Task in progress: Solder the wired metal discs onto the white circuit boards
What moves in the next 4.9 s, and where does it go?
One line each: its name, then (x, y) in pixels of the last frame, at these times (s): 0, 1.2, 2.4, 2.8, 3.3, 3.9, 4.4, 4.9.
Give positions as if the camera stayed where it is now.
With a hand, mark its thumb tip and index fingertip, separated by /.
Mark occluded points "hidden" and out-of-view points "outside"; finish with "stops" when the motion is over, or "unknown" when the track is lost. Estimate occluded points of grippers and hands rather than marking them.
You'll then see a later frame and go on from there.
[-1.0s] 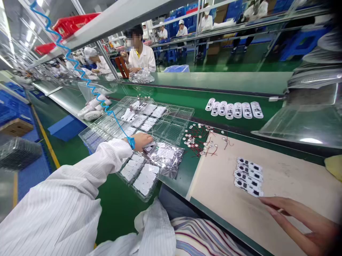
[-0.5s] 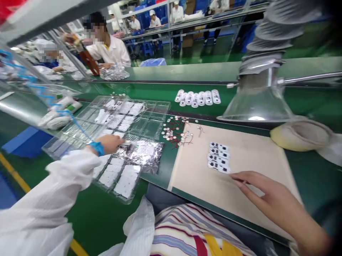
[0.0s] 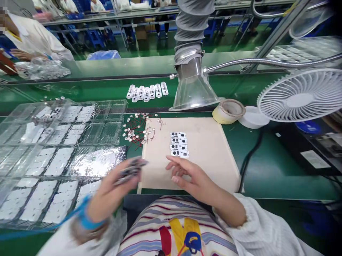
first stack of white circuit boards: (131, 171) (176, 160) (164, 160) (168, 174) (162, 182) (162, 182) (167, 174) (161, 175)
white circuit board: hidden hidden hidden (181, 175) (181, 173) (180, 168) (179, 164) (181, 163)
left hand: (131, 179)/(134, 165) (174, 164)/(174, 155) (171, 160)/(163, 156) (176, 180)/(172, 171) (162, 184)/(162, 177) (162, 184)/(161, 177) (169, 177)/(166, 170) (165, 179)/(166, 171)
right hand: (175, 177)/(167, 159) (178, 170)/(175, 156) (175, 171)/(176, 162) (185, 177)/(183, 173) (184, 178)/(180, 170) (184, 174)/(178, 173) (183, 170)/(178, 169) (184, 179)/(178, 172)

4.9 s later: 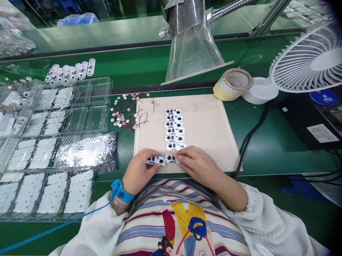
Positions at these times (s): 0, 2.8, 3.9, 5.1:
second stack of white circuit boards: hidden (65, 190) (197, 106) (199, 118)
white circuit board: hidden (170, 165) (178, 159) (178, 159)
left hand: (159, 164)/(160, 156) (63, 203)/(71, 199) (194, 92)/(199, 98) (185, 110)/(185, 111)
right hand: (179, 162)/(173, 156) (171, 175)/(167, 171) (202, 99)/(199, 101) (200, 116)/(192, 107)

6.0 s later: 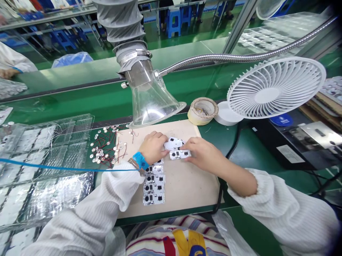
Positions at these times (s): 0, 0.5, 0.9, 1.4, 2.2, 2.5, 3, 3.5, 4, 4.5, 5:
second stack of white circuit boards: (173, 144) (181, 146) (179, 142) (153, 139) (151, 141) (149, 143) (149, 144) (158, 144) (150, 144) (163, 148) (153, 154)
white circuit board: (180, 154) (178, 161) (184, 157) (179, 145) (177, 139) (177, 139) (177, 142) (176, 140) stops
left hand: (168, 150)/(167, 143) (178, 149)/(180, 141) (173, 146)/(177, 141) (158, 141)/(156, 134) (157, 144)/(154, 138) (155, 145)/(152, 139) (156, 146)/(153, 140) (164, 144)/(159, 139) (158, 144)/(151, 141) (173, 147)/(167, 147) (156, 152)/(145, 148)
right hand: (185, 157)/(180, 151) (185, 163)/(185, 155) (192, 150)/(186, 152) (181, 149)/(180, 144) (180, 144)/(180, 138) (178, 144)/(174, 137) (180, 141)/(174, 138) (165, 145)/(165, 140) (179, 154)/(175, 150) (171, 158)/(173, 148) (184, 160)/(180, 154)

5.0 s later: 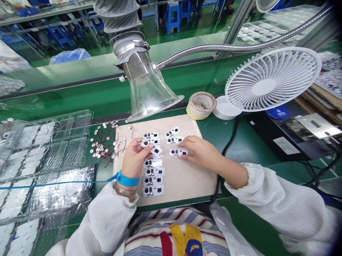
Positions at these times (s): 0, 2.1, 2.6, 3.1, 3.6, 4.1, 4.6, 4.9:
third stack of white circuit boards: hidden (30, 231) outside (162, 200) (185, 173) (185, 177) (184, 180) (183, 173)
white circuit board: (178, 152) (177, 145) stops
left hand: (154, 145)/(144, 141) outside/(35, 239) outside/(19, 229) (161, 205)/(162, 185) (179, 184)/(179, 166) (177, 184)/(178, 171) (176, 186)/(178, 170) (178, 180)/(180, 166)

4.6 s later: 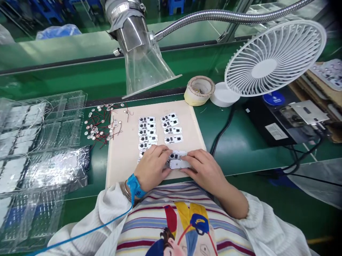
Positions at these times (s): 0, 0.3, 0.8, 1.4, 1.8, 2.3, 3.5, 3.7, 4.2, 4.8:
third stack of white circuit boards: (177, 161) (177, 154) (179, 157) (180, 161) (180, 162) (180, 165) (178, 170) (177, 169) (176, 163) hidden
left hand: (170, 166)/(172, 152) (172, 161)/(174, 148) (175, 167)/(177, 156) (176, 169)/(176, 158) (176, 172)/(176, 159) (175, 173)/(177, 163) (174, 178)/(177, 172) (174, 176)/(177, 171) (173, 172)/(175, 165) (141, 174)/(142, 162)
right hand: (183, 167)/(183, 158) (182, 161)/(182, 153) (187, 151)/(184, 149) (186, 147)/(181, 148) (185, 145)/(179, 146) (182, 152)/(177, 146) (181, 165)/(179, 162) (180, 162)/(178, 160) (181, 158)/(179, 157) (155, 175)/(151, 169)

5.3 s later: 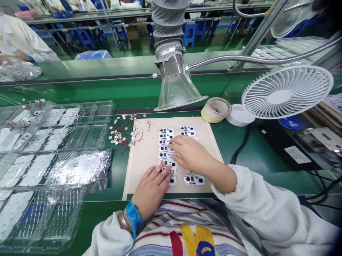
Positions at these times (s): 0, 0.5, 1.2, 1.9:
left hand: (167, 184)/(174, 173) (167, 178)/(175, 168) (170, 178)/(173, 162) (164, 181)/(170, 168)
right hand: (172, 154)/(168, 148) (181, 151)/(177, 148) (177, 154)/(169, 149) (179, 160)/(173, 156)

